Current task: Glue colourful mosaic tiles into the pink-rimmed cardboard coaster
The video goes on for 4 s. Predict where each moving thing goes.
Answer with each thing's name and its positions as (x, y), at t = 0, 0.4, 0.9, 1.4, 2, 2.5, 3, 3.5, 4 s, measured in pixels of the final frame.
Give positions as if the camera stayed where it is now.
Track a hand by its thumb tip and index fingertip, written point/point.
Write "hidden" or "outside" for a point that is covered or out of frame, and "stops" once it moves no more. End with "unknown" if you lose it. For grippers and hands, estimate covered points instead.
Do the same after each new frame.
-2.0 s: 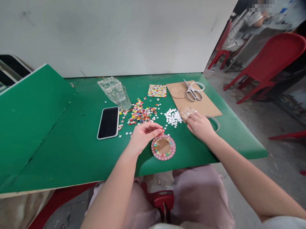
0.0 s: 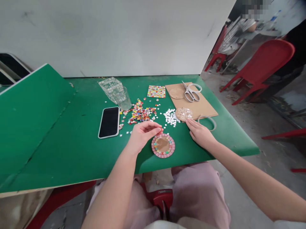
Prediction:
round coaster with pale pearly tiles: (184, 114) (183, 115) (184, 114) (186, 110) (186, 106) (185, 106) (183, 110) stops
thin roll of double-sided tape: (208, 123) (208, 123) (208, 123) (208, 123) (208, 123) (208, 123) (208, 123) (207, 122) (197, 109)
small red mosaic tile: (162, 129) (161, 129) (161, 129) (161, 130) (161, 130) (161, 130) (162, 130) (162, 129) (157, 124)
left hand: (161, 129)/(160, 127) (160, 129)/(160, 128) (160, 129)/(159, 127) (160, 129)/(159, 128) (160, 130)/(160, 128) (161, 130)/(160, 128) (162, 130)/(160, 128) (161, 130)/(161, 128) (156, 126)/(155, 121)
right hand: (191, 130)/(185, 122) (192, 127)/(186, 122) (191, 127)/(185, 122) (191, 116)/(189, 116) (196, 107)/(190, 104) (193, 108)/(190, 109) (187, 114)/(185, 112) (204, 114)/(207, 113) (204, 110)/(198, 103)

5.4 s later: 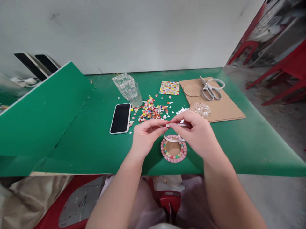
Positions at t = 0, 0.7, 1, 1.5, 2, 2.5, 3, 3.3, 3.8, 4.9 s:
thin roll of double-sided tape: (176, 133) (177, 133) (177, 132) (175, 133) (175, 130) (176, 130) (179, 128) hidden hidden (230, 131)
small red mosaic tile: (168, 125) (169, 124) (168, 125) (167, 124) (167, 123) (168, 122) (166, 124) (165, 124) (151, 116) (166, 120)
left hand: (169, 128)/(166, 122) (169, 130)/(166, 121) (169, 129)/(167, 122) (168, 128)/(165, 123) (167, 126)/(166, 119) (166, 125)/(168, 118) (166, 127)/(170, 127) (165, 126)/(169, 128) (153, 117)/(157, 119) (165, 121)/(166, 117)
right hand: (172, 125)/(171, 125) (172, 124)/(172, 125) (171, 124)/(171, 125) (171, 123)/(172, 126) (172, 123)/(171, 124) (172, 123)/(171, 125) (172, 126)/(165, 119) (171, 126)/(165, 126) (180, 122)/(173, 121) (196, 118)/(191, 113)

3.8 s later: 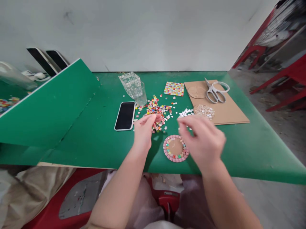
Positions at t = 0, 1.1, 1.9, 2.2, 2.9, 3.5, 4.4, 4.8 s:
small red mosaic tile: (157, 115) (171, 120) (175, 124) (175, 124) stops
left hand: (158, 116)/(162, 118) (170, 120)/(171, 117) (175, 126)/(175, 121) stops
right hand: (186, 122)/(179, 121) (201, 120)/(196, 114) (181, 126)/(178, 127) stops

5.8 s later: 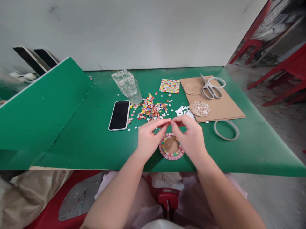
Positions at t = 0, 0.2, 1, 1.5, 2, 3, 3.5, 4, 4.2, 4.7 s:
left hand: (168, 125)/(171, 120) (169, 125)/(170, 120) (165, 120)/(167, 117) (168, 121)/(169, 118) (168, 121)/(170, 119) (167, 120)/(167, 119) (168, 122)/(168, 121) (168, 121)/(168, 119) (168, 122)/(167, 118) (173, 128)/(170, 125)
right hand: (174, 123)/(172, 125) (174, 123)/(172, 124) (175, 122)/(172, 124) (187, 116)/(185, 110) (185, 117)/(179, 114) (175, 124)/(170, 122) (174, 124)/(171, 125) (178, 120)/(175, 120) (178, 121)/(175, 121) (174, 127)/(173, 125)

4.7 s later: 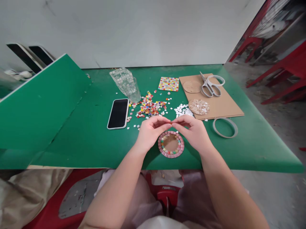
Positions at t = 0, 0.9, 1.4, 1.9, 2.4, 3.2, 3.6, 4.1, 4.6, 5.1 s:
small red mosaic tile: (172, 123) (175, 127) (171, 134) (170, 135) (169, 135) (170, 135) (171, 135) (171, 135) (171, 135) hidden
left hand: (172, 126)/(169, 122) (168, 125)/(169, 124) (166, 133)/(170, 135) (166, 133)/(170, 134) (166, 133)/(170, 134) (166, 133)/(169, 134) (166, 133)/(169, 135) (167, 135)/(170, 137) stops
right hand: (173, 125)/(171, 123) (176, 129)/(176, 128) (173, 135)/(173, 136) (172, 134)/(171, 135) (172, 134)/(170, 134) (173, 134)/(172, 135) (176, 133)/(173, 133) (177, 137)/(169, 135) (185, 132)/(177, 129) (197, 140)/(189, 135)

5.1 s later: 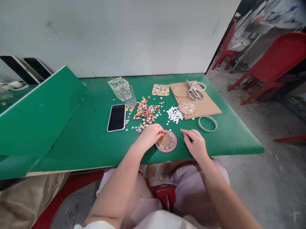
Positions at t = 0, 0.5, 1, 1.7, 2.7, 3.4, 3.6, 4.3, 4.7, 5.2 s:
left hand: (163, 132)/(165, 134) (161, 136)/(164, 139) (161, 136)/(163, 139) (158, 130)/(162, 129) (152, 120)/(151, 114) (142, 113)/(147, 112) (145, 114)/(149, 114) (154, 118)/(157, 113) (155, 117)/(157, 111) (154, 121)/(156, 121)
right hand: (186, 134)/(179, 131) (171, 136)/(163, 133) (172, 141)/(173, 127) (181, 138)/(179, 133) (170, 101)/(168, 98) (158, 116)/(152, 119) (159, 118)/(154, 121) (157, 118)/(156, 118) stops

